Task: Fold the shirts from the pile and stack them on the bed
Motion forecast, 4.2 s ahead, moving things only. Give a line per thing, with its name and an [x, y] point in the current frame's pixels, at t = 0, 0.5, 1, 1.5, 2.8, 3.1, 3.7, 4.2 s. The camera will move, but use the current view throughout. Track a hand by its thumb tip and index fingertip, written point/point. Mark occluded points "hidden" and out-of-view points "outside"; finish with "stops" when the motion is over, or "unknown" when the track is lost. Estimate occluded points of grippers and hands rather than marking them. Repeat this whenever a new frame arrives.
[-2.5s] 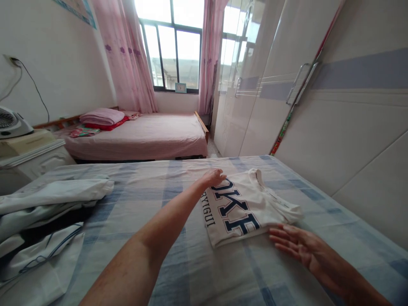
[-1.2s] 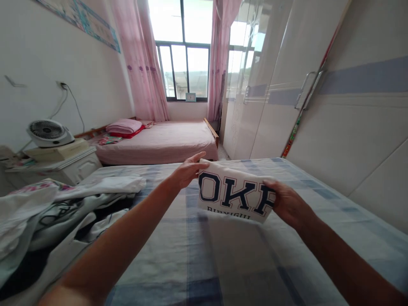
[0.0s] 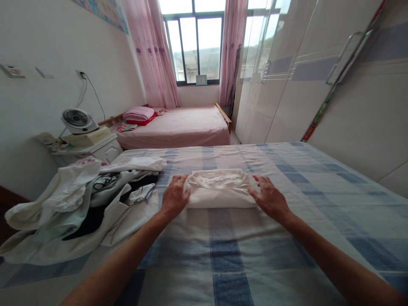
white T-shirt with navy letters: [220, 190] [218, 192] [220, 192] [217, 191] [221, 188] [221, 187] [276, 159] [323, 181]
left hand: [188, 188]/[190, 175] [211, 185]/[211, 177] [205, 182]/[200, 174] [205, 182]/[200, 173] [205, 181]/[199, 173] [205, 181]/[199, 173] [200, 178]/[196, 173] [201, 180]/[198, 176]
right hand: [249, 186]/[250, 176] [220, 183]/[217, 175] [234, 175]/[235, 169] [217, 182]/[215, 175] [233, 175]/[231, 179] [228, 179]/[224, 176] [288, 148]/[281, 146] [357, 187]/[373, 181]

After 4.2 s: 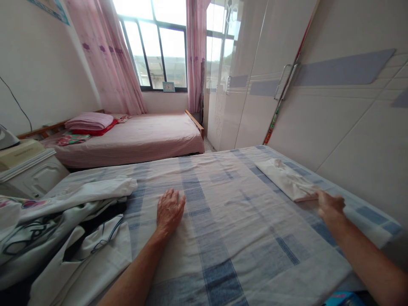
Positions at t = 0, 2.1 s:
left hand: [182, 197]/[178, 193] [190, 189]/[188, 181]
right hand: [310, 181]/[317, 175] [220, 165]/[219, 160]

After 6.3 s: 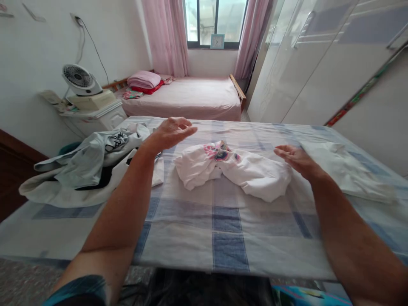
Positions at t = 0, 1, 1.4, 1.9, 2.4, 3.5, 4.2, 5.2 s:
white T-shirt with colorful bear print: [229, 168] [229, 153] [226, 165] [223, 160] [234, 188] [235, 201] [235, 195] [233, 165]
left hand: [197, 132]/[193, 131] [176, 122]/[181, 125] [195, 158]/[196, 146] [177, 120]/[180, 124] [157, 159]/[176, 155] [175, 179]/[176, 179] [191, 132]/[190, 137] [181, 201]/[193, 186]
right hand: [272, 152]/[271, 152] [299, 138]/[300, 135] [256, 184]/[254, 177] [273, 144]/[275, 145] [320, 174]/[314, 171] [302, 180]/[296, 178] [307, 169]/[307, 168] [293, 204]/[284, 186]

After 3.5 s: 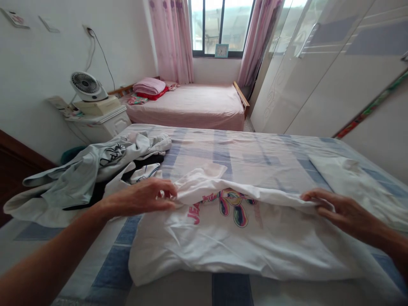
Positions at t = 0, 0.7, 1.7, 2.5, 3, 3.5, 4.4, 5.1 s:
white T-shirt with colorful bear print: [239, 225] [239, 218] [237, 181] [234, 190] [234, 190] [230, 189] stops
left hand: [172, 200]/[174, 199] [192, 147]/[191, 151] [179, 224]/[192, 206] [193, 173]/[195, 175] [187, 163]/[186, 156] [193, 165]/[191, 154] stops
right hand: [315, 203]/[307, 199] [321, 191]/[320, 189] [305, 232]/[294, 209] [313, 198]/[304, 191] [278, 180]/[276, 170] [274, 150]/[277, 155] [262, 155]/[265, 148] [269, 162]/[270, 156]

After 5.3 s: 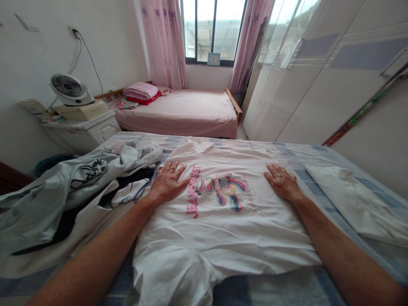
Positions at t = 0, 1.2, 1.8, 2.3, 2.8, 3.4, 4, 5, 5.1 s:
white T-shirt with colorful bear print: [226, 207] [226, 207] [226, 207] [225, 206] [227, 206] [236, 143] [239, 172] [241, 184] [242, 184]
left hand: [189, 179]/[185, 167] [216, 178]/[217, 169] [168, 165]/[163, 167] [169, 160]/[165, 159] [176, 165]/[165, 153] [165, 84]/[158, 73] [171, 171]/[172, 158] [170, 200]/[175, 184] [170, 201]/[175, 186]
right hand: [267, 173]/[267, 166] [262, 175]/[261, 167] [262, 175]/[261, 167] [284, 172]/[288, 175] [279, 169]/[277, 161] [328, 109]/[331, 102] [322, 185]/[315, 174] [322, 209]/[311, 197] unknown

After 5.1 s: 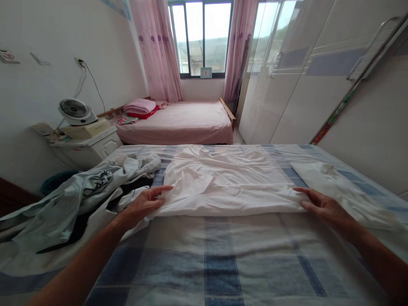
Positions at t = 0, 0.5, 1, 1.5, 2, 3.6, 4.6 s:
left hand: [166, 202]/[172, 189] [178, 185]/[176, 177] [190, 189]/[197, 182] [194, 181]/[196, 176] [193, 167]/[193, 162] [193, 165]/[193, 161] [188, 142]/[188, 145]

